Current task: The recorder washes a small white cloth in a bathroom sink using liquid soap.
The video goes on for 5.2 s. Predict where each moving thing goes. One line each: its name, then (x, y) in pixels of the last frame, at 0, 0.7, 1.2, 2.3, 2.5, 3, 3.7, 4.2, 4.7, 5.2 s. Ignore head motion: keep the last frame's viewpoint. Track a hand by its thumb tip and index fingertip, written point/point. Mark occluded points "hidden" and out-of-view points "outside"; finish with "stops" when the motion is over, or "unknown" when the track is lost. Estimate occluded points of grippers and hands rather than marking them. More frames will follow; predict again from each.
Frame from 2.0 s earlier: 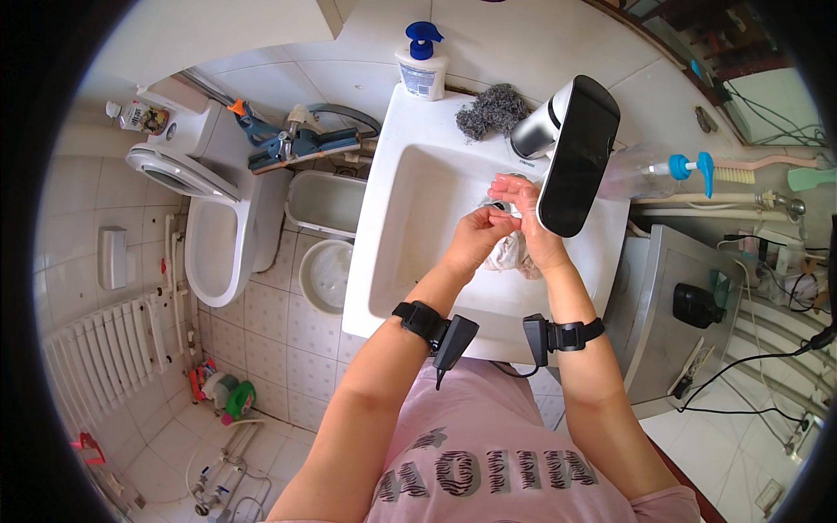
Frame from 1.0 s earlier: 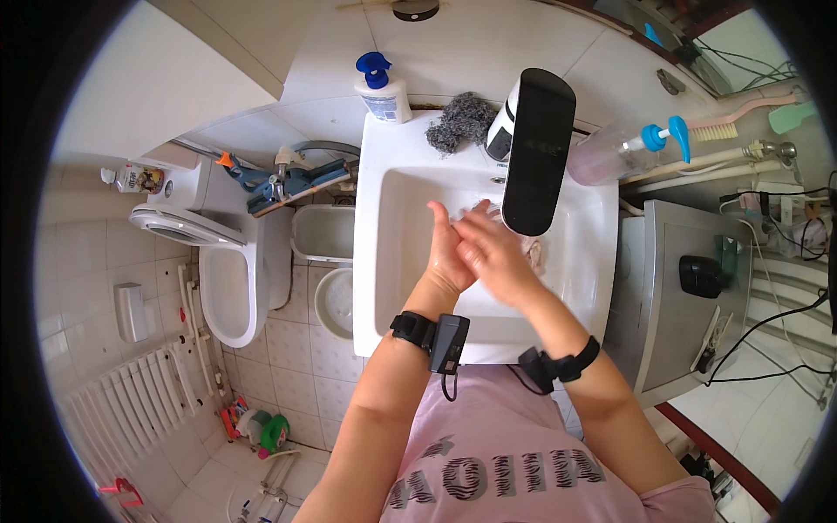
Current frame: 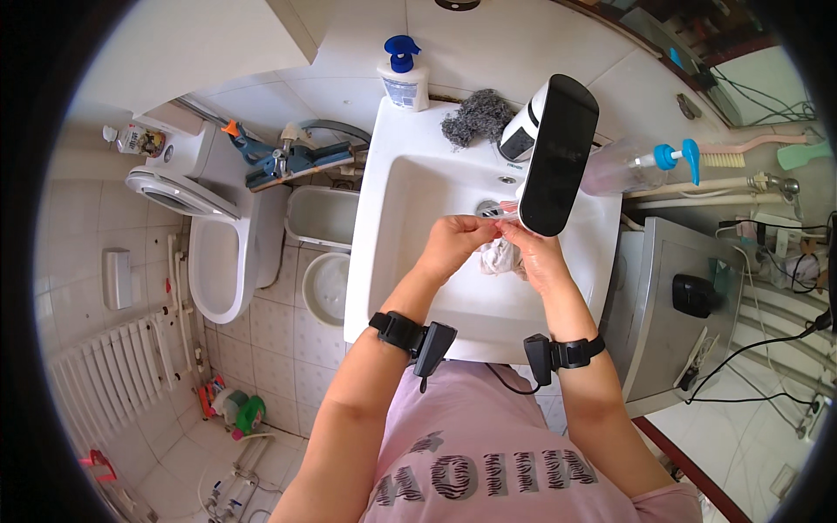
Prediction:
small white cloth: (500, 256) (500, 256) (500, 256) (500, 256) (500, 256) (494, 236) (498, 236) (513, 239) (526, 235) (528, 239)
white faucet lever: (521, 191) (521, 191) (521, 191) (521, 191) (521, 191) (521, 191) (521, 191) (521, 191) (533, 173) (530, 173)
left hand: (495, 228)/(497, 229) (498, 239)/(500, 238) (488, 221)/(490, 222) (491, 220)/(491, 218) (458, 218)/(467, 216) (476, 236)/(472, 224) (482, 201)/(480, 208) (486, 199)/(495, 210) (481, 191)/(489, 207) (486, 211)/(491, 216)
right hand: (505, 226)/(502, 214) (500, 227)/(501, 213) (505, 224)/(503, 213) (507, 217)/(502, 214) (519, 234)/(528, 227) (519, 206)/(508, 208) (511, 217)/(503, 217) (523, 188)/(511, 194) (507, 190)/(499, 192) (508, 216)/(501, 200)

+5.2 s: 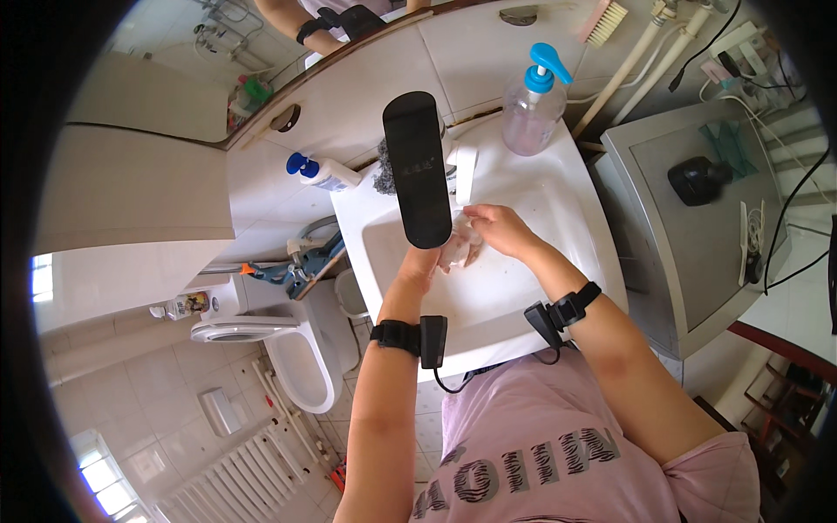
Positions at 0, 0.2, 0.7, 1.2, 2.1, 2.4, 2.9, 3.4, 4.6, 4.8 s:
left hand: (451, 231)/(460, 230) (457, 240)/(459, 235) (441, 234)/(441, 224) (442, 218)/(441, 197) (471, 245)/(472, 237) (491, 265)/(492, 253) (499, 265)/(494, 250) (484, 269)/(463, 254) (447, 262)/(430, 253) (448, 258)/(447, 252)
right hand: (474, 221)/(465, 211) (472, 227)/(465, 219) (482, 209)/(478, 208) (461, 211)/(462, 205) (467, 209)/(468, 204) (478, 202)/(481, 193) (494, 203)/(486, 208) (489, 203)/(472, 213) (504, 199)/(482, 198) (516, 197)/(495, 193)

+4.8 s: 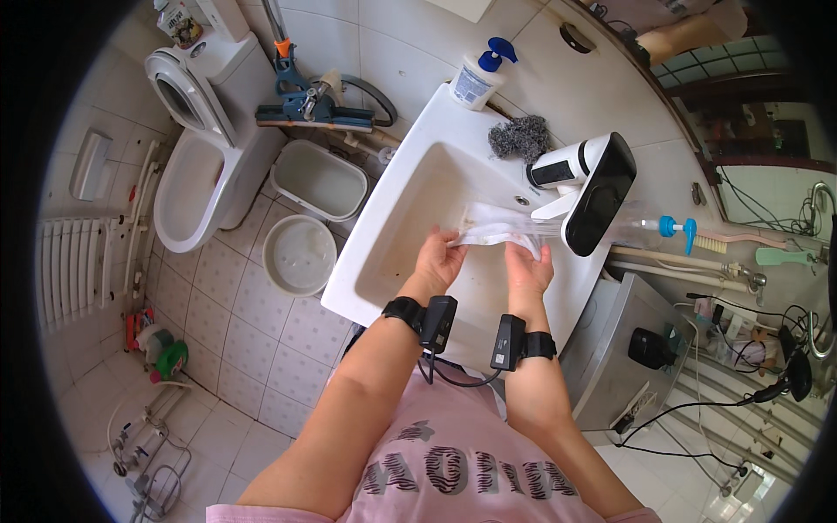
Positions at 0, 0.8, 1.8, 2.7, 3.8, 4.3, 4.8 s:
small white cloth: (498, 228) (509, 258) (508, 249) (498, 245) (502, 244) (487, 248) (493, 242)
left hand: (451, 232)/(445, 224) (498, 248)/(492, 237) (482, 250)/(481, 230) (484, 235)/(493, 224) (477, 236)/(482, 233) (462, 238)/(463, 237) (465, 241)/(463, 235)
right hand: (541, 245)/(529, 227) (539, 261)/(523, 257) (553, 259)/(542, 241) (527, 245)/(514, 235) (536, 238)/(522, 229) (521, 234)/(501, 228) (540, 240)/(519, 224)

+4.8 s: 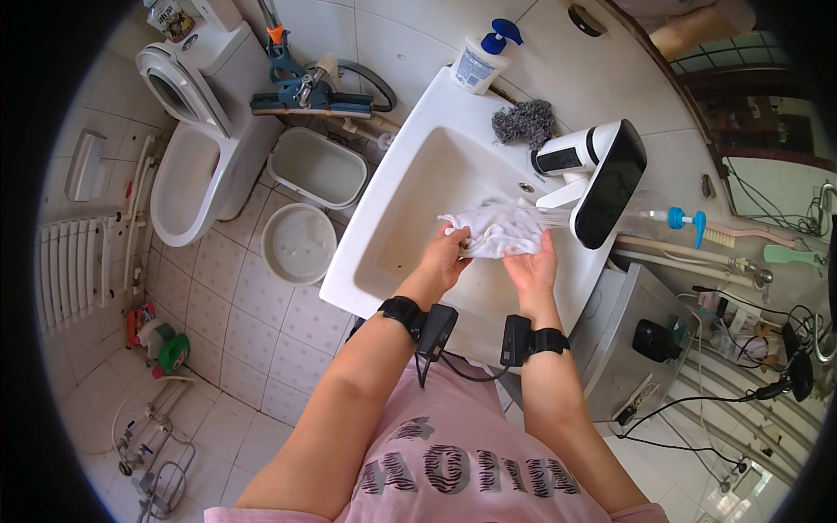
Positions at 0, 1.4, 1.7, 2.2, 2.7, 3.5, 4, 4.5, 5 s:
small white cloth: (497, 230) (489, 244) (474, 241) (469, 209) (494, 210) (473, 205) (498, 214) (523, 223) (505, 222)
left hand: (468, 228)/(466, 222) (471, 257)/(476, 243) (455, 239)/(464, 223) (454, 210)/(444, 196) (461, 203)/(451, 188) (444, 219)/(426, 205) (476, 227)/(449, 206) (505, 231)/(491, 209) (554, 269)/(529, 221)
right hand: (546, 228)/(524, 212) (523, 214)/(502, 211) (517, 220)/(507, 214) (531, 214)/(528, 203) (549, 234)/(546, 223) (534, 221)/(529, 208) (555, 242)/(549, 228) (578, 255)/(577, 241) (549, 232)/(532, 226)

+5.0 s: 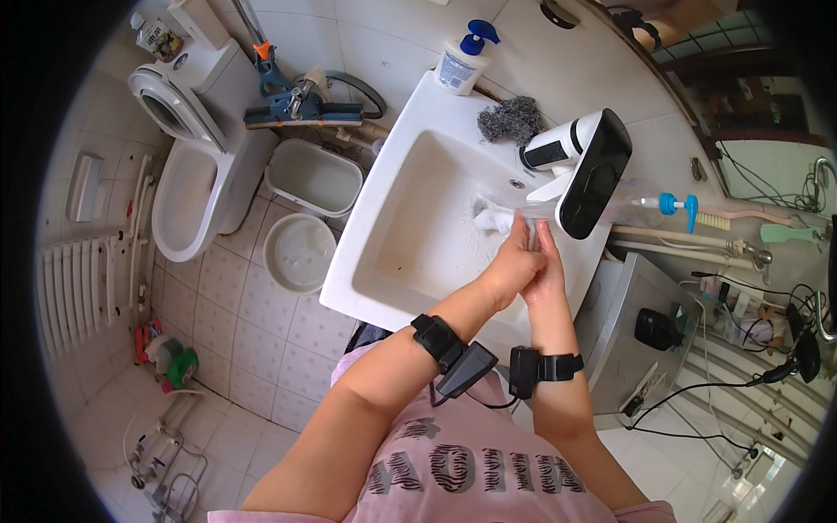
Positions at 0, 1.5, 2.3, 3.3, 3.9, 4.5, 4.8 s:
small white cloth: (498, 220) (511, 230) (518, 226) (523, 233) (489, 231) (486, 219) (491, 216)
left hand: (548, 263)/(521, 217) (504, 225)/(486, 212) (490, 232)/(484, 228) (474, 229)/(470, 227) (468, 202)/(481, 206) (461, 200)/(481, 201) (472, 192)/(489, 197)
right hand: (542, 227)/(526, 222) (533, 219)/(526, 216) (541, 226)/(532, 218) (558, 223)/(545, 218) (512, 225)/(512, 223) (531, 220)/(524, 220) (538, 224)/(531, 221)

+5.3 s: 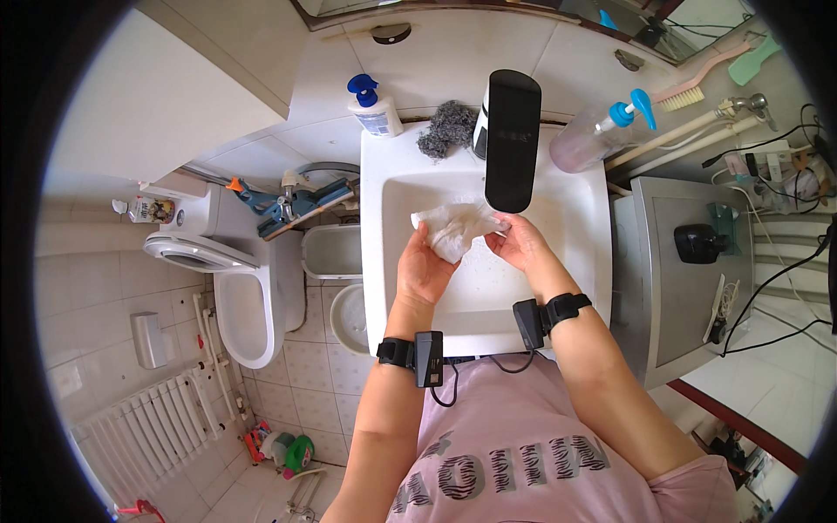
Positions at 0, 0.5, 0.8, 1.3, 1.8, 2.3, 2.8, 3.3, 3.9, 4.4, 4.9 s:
small white cloth: (455, 228) (499, 221) (504, 226) (433, 243) (447, 264) (491, 253) (476, 253) (472, 252) (491, 259) (500, 260) (519, 250)
left hand: (422, 224)/(445, 216) (462, 211)/(470, 205) (465, 214)/(476, 210) (416, 235)/(422, 215) (431, 251)/(442, 235) (485, 254)/(482, 237) (481, 234)/(479, 230) (476, 231)/(472, 241) (471, 253)/(477, 237) (505, 276)/(500, 265) (522, 264)/(525, 253)
right hand: (498, 213)/(495, 212) (546, 213)/(545, 201) (554, 217)/(549, 206) (514, 182)/(510, 185) (527, 188)/(513, 183) (509, 234)/(476, 247) (467, 275)/(473, 276) (470, 281)/(476, 269) (529, 241)/(534, 220) (516, 260)/(524, 221) (530, 271)/(543, 258)

